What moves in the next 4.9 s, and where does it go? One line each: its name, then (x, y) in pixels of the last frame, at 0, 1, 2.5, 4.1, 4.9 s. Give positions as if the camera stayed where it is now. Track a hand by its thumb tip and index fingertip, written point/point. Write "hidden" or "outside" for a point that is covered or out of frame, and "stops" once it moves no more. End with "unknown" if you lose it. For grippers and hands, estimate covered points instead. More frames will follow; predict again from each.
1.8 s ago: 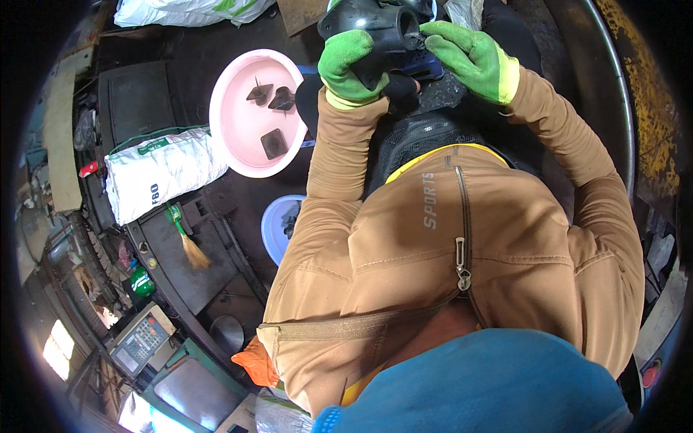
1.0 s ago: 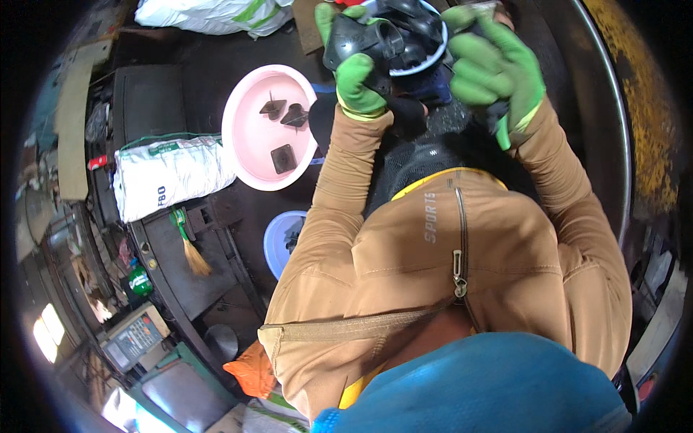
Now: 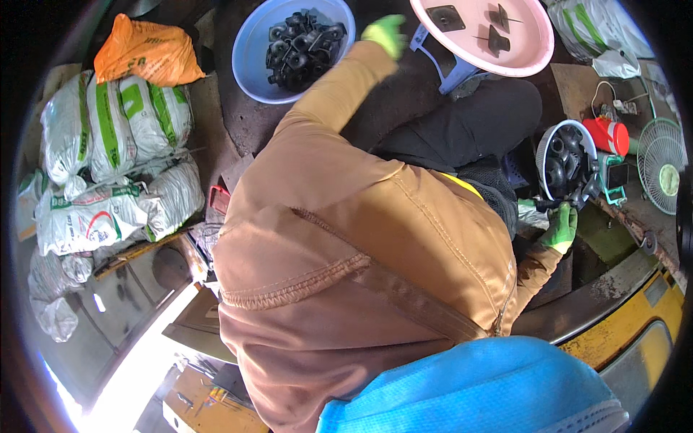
trimming knife with black and green handle: (577, 199) (601, 339) (649, 335) hidden (535, 177)
yellow sliding machine door with window: (633, 341) (595, 371) (656, 318) (649, 332) (616, 367)
black molded fitting with sprue: hidden hidden outside (496, 14) (531, 32)
left hand: (401, 38)/(406, 34) (589, 353)/(594, 356) (643, 349)/(636, 345) (497, 19)/(495, 24) (548, 187)/(541, 185)
right hand: (568, 204)/(569, 200) outside outside (632, 352)/(628, 362) (602, 392)/(587, 415)

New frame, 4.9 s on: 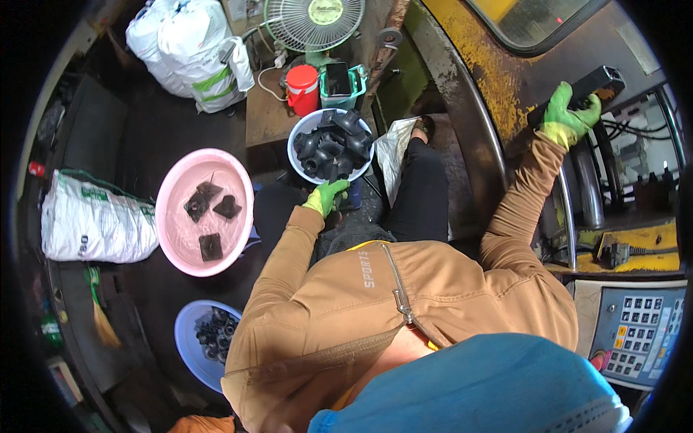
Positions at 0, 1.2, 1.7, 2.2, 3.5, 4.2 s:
trimming knife with black and green handle: (340, 195) hidden hidden hidden (327, 186) (327, 189)
yellow sliding machine door with window: (531, 45) (585, 164) (580, 153) (580, 157) stops
right hand: (557, 77)/(585, 90) (615, 243)/(646, 261) (621, 251)/(643, 253) (616, 251)/(643, 256) stops

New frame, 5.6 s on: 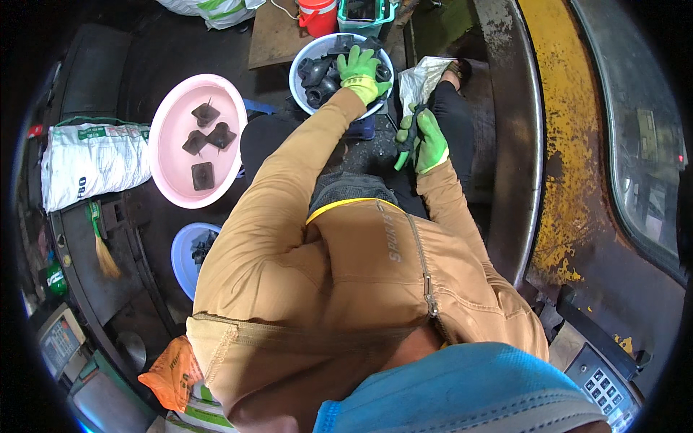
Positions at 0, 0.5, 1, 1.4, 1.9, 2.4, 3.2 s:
black plastic elbow fitting with square flange: (363, 63) (392, 115) (403, 122) (393, 118) (391, 135) (390, 133) (398, 132)
left hand: (386, 88)/(378, 62) (399, 124)/(383, 87) (420, 141)/(399, 100) (408, 130)/(399, 98) (396, 155)/(405, 124) (375, 153)/(411, 105) (415, 146)/(414, 105)
right hand: (422, 116)/(412, 108) (385, 105)/(376, 90) (398, 100)/(381, 84) (378, 132)/(375, 107) (370, 158)/(362, 125) (360, 149)/(370, 101) (367, 143)/(363, 104)

